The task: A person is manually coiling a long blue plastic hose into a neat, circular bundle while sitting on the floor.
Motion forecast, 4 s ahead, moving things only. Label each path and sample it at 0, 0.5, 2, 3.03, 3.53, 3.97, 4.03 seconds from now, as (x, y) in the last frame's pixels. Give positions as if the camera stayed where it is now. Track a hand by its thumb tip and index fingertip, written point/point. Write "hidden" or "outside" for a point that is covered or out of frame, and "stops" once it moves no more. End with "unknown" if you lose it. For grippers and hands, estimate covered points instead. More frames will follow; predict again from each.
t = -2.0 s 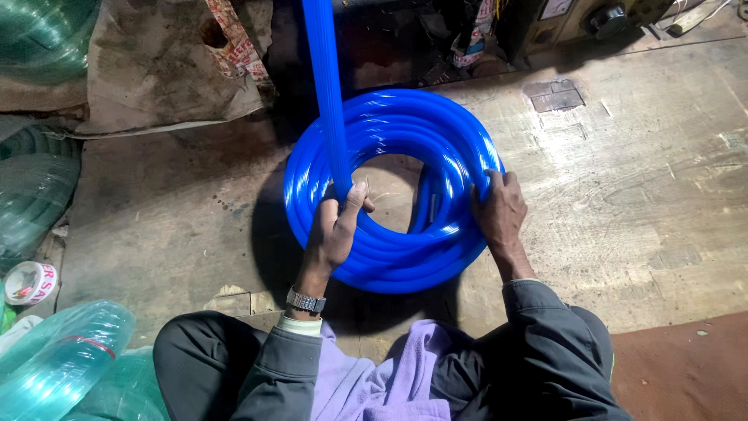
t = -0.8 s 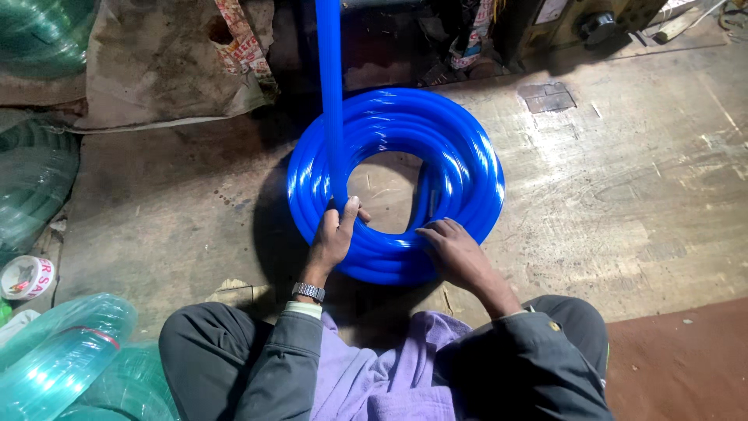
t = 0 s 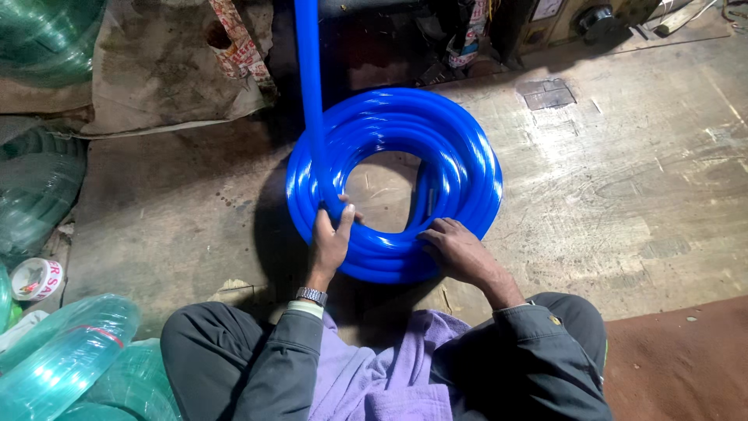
left hand: (350, 204)/(348, 200) (312, 160)/(285, 154) (316, 179)/(307, 172) (320, 178)/(307, 170) (316, 181)/(302, 167) (317, 185)/(305, 172) (316, 185)/(305, 172)
right hand: (423, 250)/(422, 240) (420, 246)/(419, 236) (386, 256)/(387, 249) (395, 254)/(399, 246) (355, 252)/(357, 242) stops

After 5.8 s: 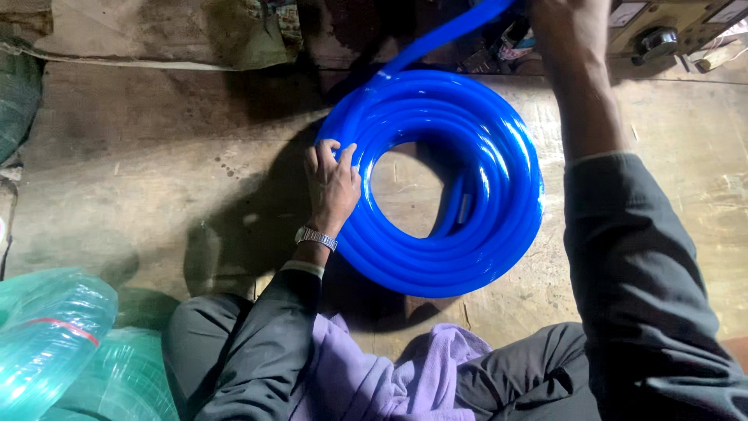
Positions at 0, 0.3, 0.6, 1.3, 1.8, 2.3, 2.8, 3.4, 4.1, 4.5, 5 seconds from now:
blue plastic hose: (429, 182) (426, 183) (427, 182) (427, 182) (426, 182) (426, 182) (429, 182) (429, 183) (438, 183) (443, 186) (485, 196)
left hand: (351, 168)/(354, 146) (340, 168)/(349, 145) (342, 170)/(351, 145) (343, 163)/(351, 147) (344, 169)/(350, 143) (344, 166)/(350, 147) (323, 150)/(335, 128) (357, 190)/(352, 178) (358, 196)/(355, 170) (477, 116)/(478, 91) (645, 37)/(631, 15)
right hand: outside outside (590, 34)/(608, 29) (549, 78)/(570, 77) (519, 99)/(541, 95) (514, 104)/(541, 101) (514, 113)/(540, 107) (561, 114)/(576, 101) (536, 161)/(563, 153) (523, 182)/(546, 175) (497, 195)/(514, 185)

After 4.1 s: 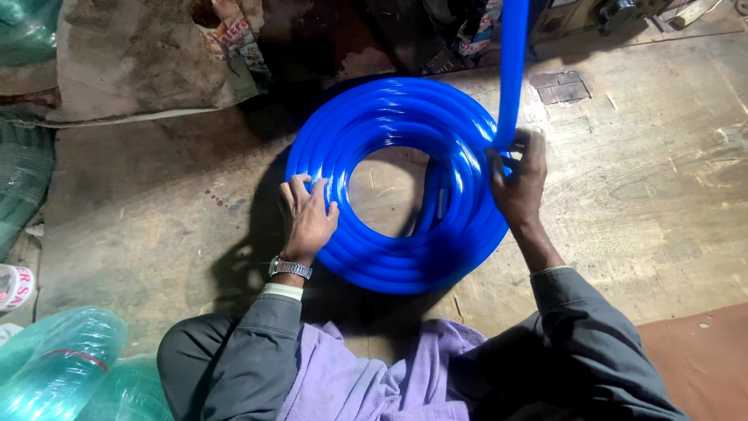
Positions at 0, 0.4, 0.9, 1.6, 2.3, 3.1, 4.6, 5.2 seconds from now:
blue plastic hose: (400, 184) (403, 186) (426, 188) (416, 187) (411, 186) stops
left hand: (331, 207)/(325, 183) (399, 115)/(395, 92) (486, 20)/(476, 3) (379, 114)/(401, 100) (365, 167)/(384, 167) (376, 190)/(365, 186) (364, 198)/(365, 201) (366, 200)/(362, 203)
right hand: (487, 147)/(510, 136) (480, 170)/(500, 159) (460, 186)/(473, 174) (464, 194)/(482, 160) (488, 164)/(489, 164) (474, 170)/(490, 158) (474, 182)/(486, 169) (477, 181)/(493, 171)

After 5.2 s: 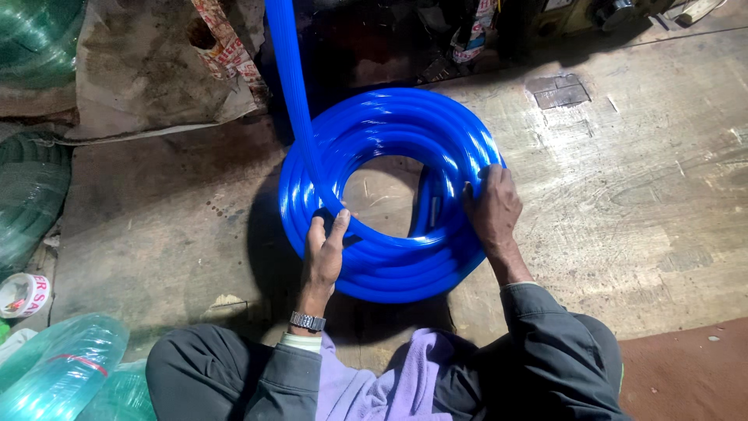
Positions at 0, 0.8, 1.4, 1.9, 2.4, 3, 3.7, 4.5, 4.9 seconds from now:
left hand: (347, 209)/(348, 212) (343, 218)/(334, 212) (311, 170)/(294, 159) (302, 174)/(295, 178) (315, 180)/(305, 178) (312, 172)/(301, 159) (322, 186)/(311, 162) (322, 183)/(322, 167) (322, 184)/(324, 167)
right hand: (468, 187)/(483, 177) (410, 253)/(402, 244) (424, 256)/(411, 249) (420, 264)/(417, 255) (415, 268)/(415, 258) (350, 249)/(351, 232) (348, 249)/(345, 234) (389, 28)/(395, 25) outside/(421, 7)

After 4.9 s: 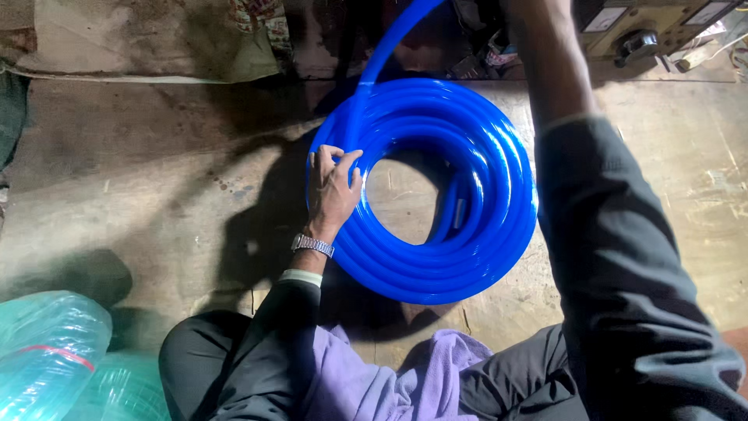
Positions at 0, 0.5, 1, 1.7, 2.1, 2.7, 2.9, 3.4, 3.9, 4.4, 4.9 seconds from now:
left hand: (354, 171)/(360, 153) (351, 174)/(356, 153) (352, 180)/(357, 157) (353, 177)/(357, 155) (354, 175)/(359, 156) (350, 174)/(357, 160) (351, 174)/(357, 158) (354, 176)/(356, 157) (352, 173)/(356, 156) (352, 176)/(356, 157) (328, 156)/(334, 136)
right hand: outside/(511, 1) (558, 29)/(585, 12) (531, 74)/(558, 61) (502, 99)/(532, 90) (501, 108)/(534, 104) (544, 119)/(565, 116) (509, 136)/(532, 131) (509, 143)/(530, 139) (508, 149)/(526, 149) (494, 162)/(519, 159) (527, 182)/(544, 166)

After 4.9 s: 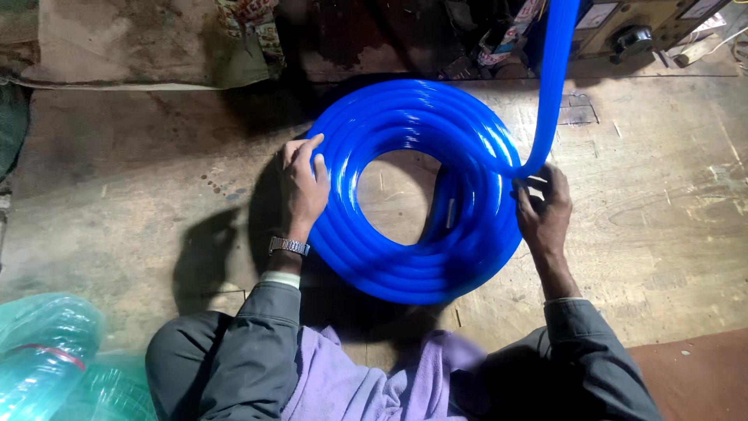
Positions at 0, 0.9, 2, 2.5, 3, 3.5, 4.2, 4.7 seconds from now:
blue plastic hose: (410, 191) (419, 195) (447, 200) (432, 197) (427, 194) stops
left hand: (317, 158)/(323, 138) (349, 213)/(346, 186) (442, 180)/(424, 166) (416, 208)/(427, 212) (390, 199)/(401, 209) (360, 187)/(362, 171) (351, 187)/(353, 177) (342, 181)/(338, 179)
right hand: (515, 179)/(532, 163) (499, 204)/(517, 193) (504, 205)/(517, 178) (494, 188)/(503, 173) (483, 190)/(501, 182) (468, 197)/(487, 185) (424, 254)/(424, 235) (429, 245)/(428, 232)

